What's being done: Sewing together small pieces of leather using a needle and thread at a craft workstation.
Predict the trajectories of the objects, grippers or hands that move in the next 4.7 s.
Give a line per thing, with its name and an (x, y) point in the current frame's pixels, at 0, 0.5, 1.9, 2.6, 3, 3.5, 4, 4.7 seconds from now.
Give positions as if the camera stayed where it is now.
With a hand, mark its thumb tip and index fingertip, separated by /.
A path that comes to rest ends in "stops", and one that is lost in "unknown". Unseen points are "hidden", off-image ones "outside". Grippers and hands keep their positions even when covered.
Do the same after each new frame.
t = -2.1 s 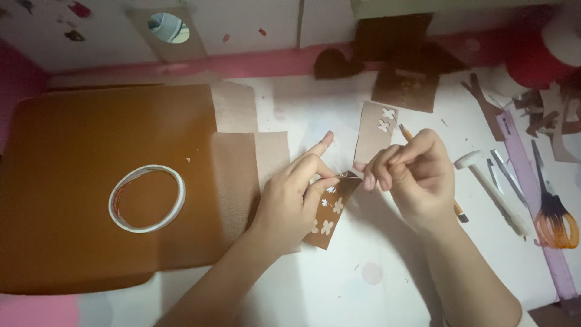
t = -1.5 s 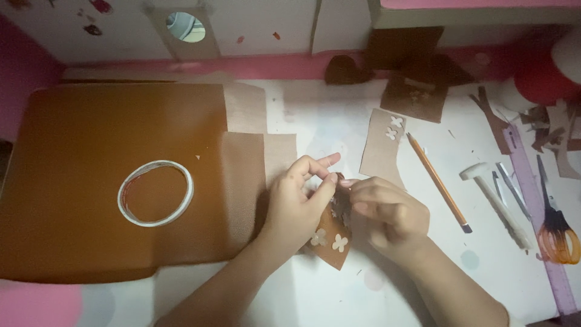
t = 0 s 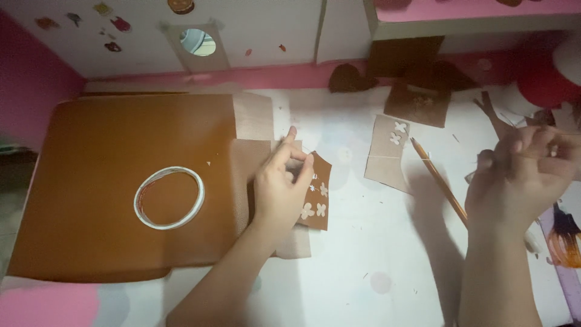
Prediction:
brown leather piece with flower appliqués: (314, 193) (317, 188) (323, 181) (356, 167) (355, 170) (357, 174) (353, 170) (352, 171)
sewing needle with white thread: (474, 162) (494, 156) hidden (358, 180) (366, 180) (378, 167) (360, 186) (360, 186)
left hand: (309, 163)/(298, 158) (312, 162)/(308, 166) (329, 166)/(332, 167) (346, 175)/(353, 175) (343, 175)/(351, 175) (347, 184)/(351, 183) (349, 184)/(350, 184) (349, 180)/(357, 187)
right hand: (530, 133)/(547, 137) (566, 136)/(554, 126) unknown

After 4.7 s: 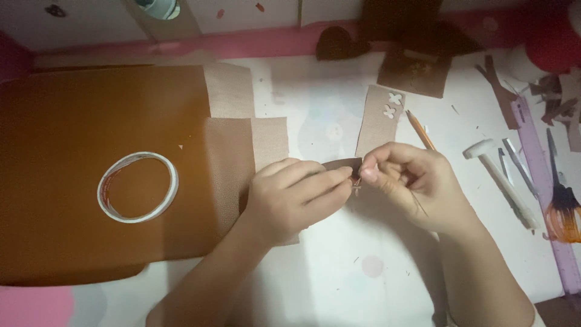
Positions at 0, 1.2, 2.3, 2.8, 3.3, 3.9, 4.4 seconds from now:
brown leather piece with flower appliqués: (349, 167) (348, 160) (261, 152) (262, 153) (240, 146) (232, 152) (233, 157)
sewing needle with white thread: (359, 180) (352, 171) (509, 114) (482, 116) (476, 110) (519, 115) (512, 117)
left hand: (345, 178)/(355, 186) (339, 174)/(340, 173) (235, 124)/(240, 110) (242, 116)/(241, 111) (226, 110)/(226, 102) (218, 116)/(221, 111) (221, 123)/(221, 111)
right hand: (368, 173)/(363, 171) (357, 185)/(362, 173) outside/(561, 80) (545, 101)/(526, 84) (545, 98)/(525, 85) (576, 98)/(547, 85) (579, 89)/(552, 73)

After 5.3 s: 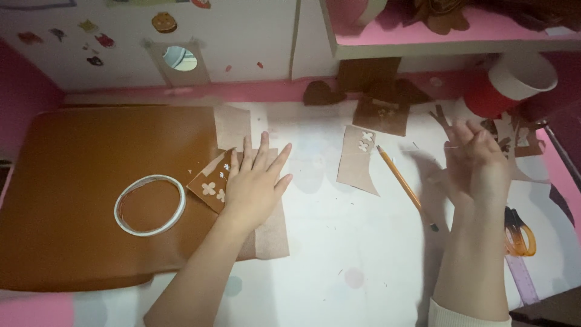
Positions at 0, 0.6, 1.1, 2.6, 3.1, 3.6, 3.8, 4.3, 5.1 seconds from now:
brown leather piece with flower appliqués: (214, 182) (209, 183) (207, 183) (233, 190) (224, 177) (217, 169) (214, 165) (216, 168) (217, 181)
sewing needle with white thread: (427, 151) (367, 154) (322, 174) (384, 141) (415, 140) (415, 148) (419, 145) (441, 135) (455, 146)
left hand: (289, 176)/(286, 145) (289, 180)/(287, 178) (281, 166)/(279, 158) (244, 162)/(247, 156) (228, 147)/(229, 143) (208, 137)/(207, 128) (200, 132)/(199, 125) (206, 137)/(201, 131) (222, 148)/(220, 145)
right hand: (479, 133)/(470, 123) (382, 155)/(372, 151) (328, 174)/(328, 173) (417, 131)/(418, 144) (434, 127)/(431, 142) (431, 121)/(419, 131) (453, 120)/(432, 116) (478, 128)/(465, 117) (491, 129)/(481, 118)

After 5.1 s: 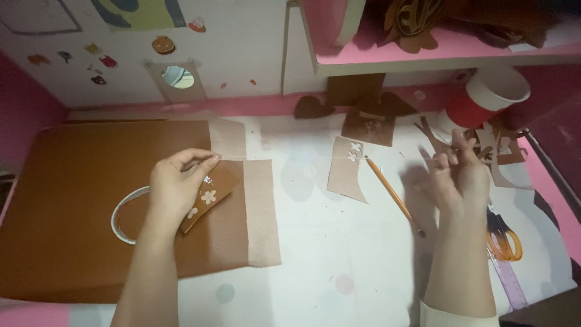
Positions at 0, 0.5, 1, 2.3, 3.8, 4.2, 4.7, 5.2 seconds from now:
brown leather piece with flower appliqués: (209, 193) (209, 197) (212, 200) (284, 212) (294, 227) (299, 225) (302, 223) (296, 217)
sewing needle with white thread: (438, 158) (445, 151) (461, 155) (296, 202) (292, 208) (298, 199) stops
left hand: (214, 162)/(212, 159) (218, 165)/(218, 163) (223, 172)/(223, 172) (281, 202)/(281, 189) (287, 206)/(294, 197) (286, 205)/(294, 194) (288, 207)/(292, 201) (290, 207)/(288, 200)
right hand: (470, 142)/(461, 132) (475, 142)/(473, 132) (498, 144)/(496, 134) (309, 226)/(310, 225) (300, 216)/(300, 212) (306, 206)/(309, 198) stops

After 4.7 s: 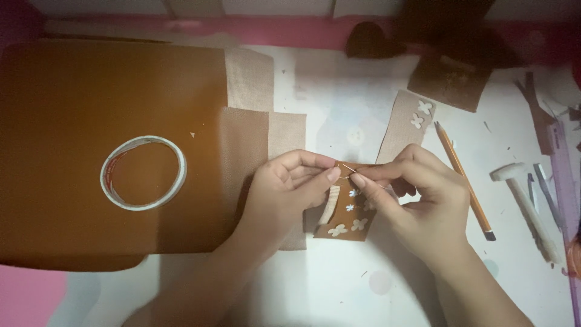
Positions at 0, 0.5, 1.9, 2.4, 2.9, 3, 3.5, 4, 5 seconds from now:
brown leather piece with flower appliqués: (348, 203) (343, 196) (357, 191) (356, 190) (360, 179) (360, 180) (362, 179) (353, 195) (354, 186)
sewing needle with white thread: (348, 169) (349, 170) (350, 173) (352, 174) (353, 177) (352, 178) (354, 180) (352, 181) (378, 148)
left hand: (332, 181)/(336, 170) (335, 181)/(333, 171) (331, 174)/(336, 164) (335, 178)/(337, 166) (340, 186)/(339, 170) (341, 185)/(337, 171) (343, 188)/(341, 173) (337, 181)/(340, 167) (334, 147)/(345, 140)
right hand: (358, 182)/(364, 172) (359, 183)/(364, 177) (362, 192)/(370, 189) (363, 191)/(370, 189) (360, 194)/(367, 188) (359, 197)/(364, 189) (358, 196)/(363, 191) (362, 192)/(371, 191) (392, 154)/(382, 149)

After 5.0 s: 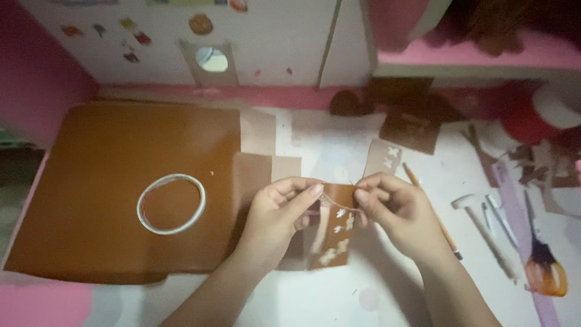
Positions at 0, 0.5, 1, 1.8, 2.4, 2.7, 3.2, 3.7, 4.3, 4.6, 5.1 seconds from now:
brown leather piece with flower appliqués: (334, 223) (406, 177) (423, 173) (418, 159) (407, 156) (409, 158) (454, 116) (406, 152) (408, 152) (400, 155) (400, 158)
sewing needle with white thread: (350, 193) (450, 113) (441, 158) (439, 122) (400, 129) (402, 128) (417, 139) (405, 124) (391, 162) (396, 145) (400, 126)
left hand: (316, 193)/(325, 187) (363, 132)/(370, 121) (386, 154)/(392, 139) (383, 143)/(382, 128) (368, 142)/(370, 125) (372, 142)/(373, 120) (393, 152)/(395, 122) (377, 135)/(379, 113) (356, 117)/(363, 103) (365, 130)/(370, 101) (376, 136)/(378, 107)
right hand: (360, 197)/(354, 194) (463, 144)/(461, 123) (465, 131)/(466, 110) (451, 152)/(482, 136) (417, 160)/(437, 154) (418, 159)/(437, 154) (424, 169)/(443, 167) (422, 148)/(434, 139) (465, 145)/(474, 116) (417, 155)/(437, 148) (415, 155)/(439, 147)

